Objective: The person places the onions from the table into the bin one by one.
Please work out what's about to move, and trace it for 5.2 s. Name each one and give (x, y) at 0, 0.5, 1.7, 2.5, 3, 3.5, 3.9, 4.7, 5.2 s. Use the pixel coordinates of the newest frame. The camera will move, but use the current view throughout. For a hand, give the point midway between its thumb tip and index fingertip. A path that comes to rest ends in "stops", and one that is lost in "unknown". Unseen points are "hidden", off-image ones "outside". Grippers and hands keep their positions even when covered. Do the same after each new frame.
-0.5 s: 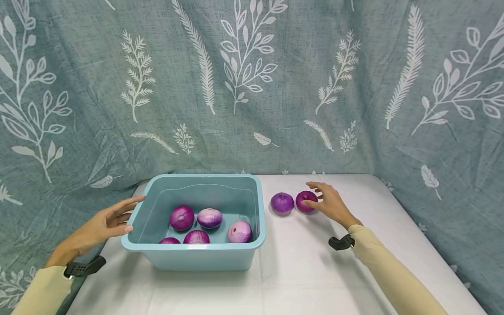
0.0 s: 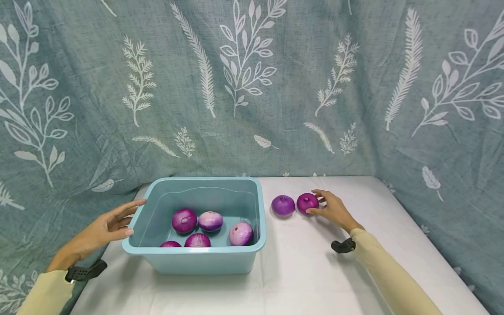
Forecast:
magenta onion: (307, 204) (307, 204) (311, 200) (305, 196) (297, 194) (288, 193) (278, 195) (257, 198) (235, 216)
right hand: (313, 199) (312, 201) (316, 197) (310, 194) (304, 192) (296, 190) (288, 191) (271, 194) (271, 194)

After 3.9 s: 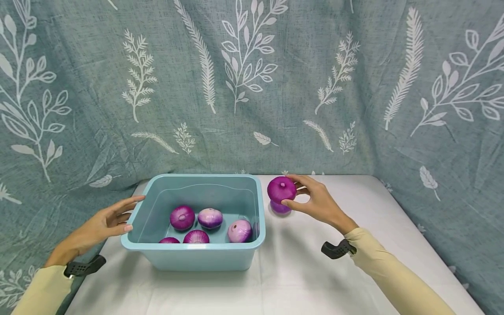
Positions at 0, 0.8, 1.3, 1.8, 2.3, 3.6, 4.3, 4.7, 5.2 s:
magenta onion: (281, 190) (261, 192) (239, 210) (231, 242) stops
purple onion: (280, 207) (280, 207) (280, 207) (280, 207) (280, 207) (282, 204) (291, 197) (294, 194) (290, 190)
right hand: (288, 189) (271, 191) (271, 192) (291, 193) (291, 197) (289, 202) (298, 196) (300, 193) (297, 189)

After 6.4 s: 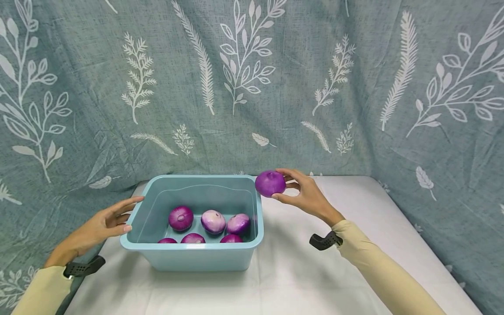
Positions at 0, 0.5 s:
purple onion: (270, 184) (258, 185)
right hand: (280, 183) (268, 184)

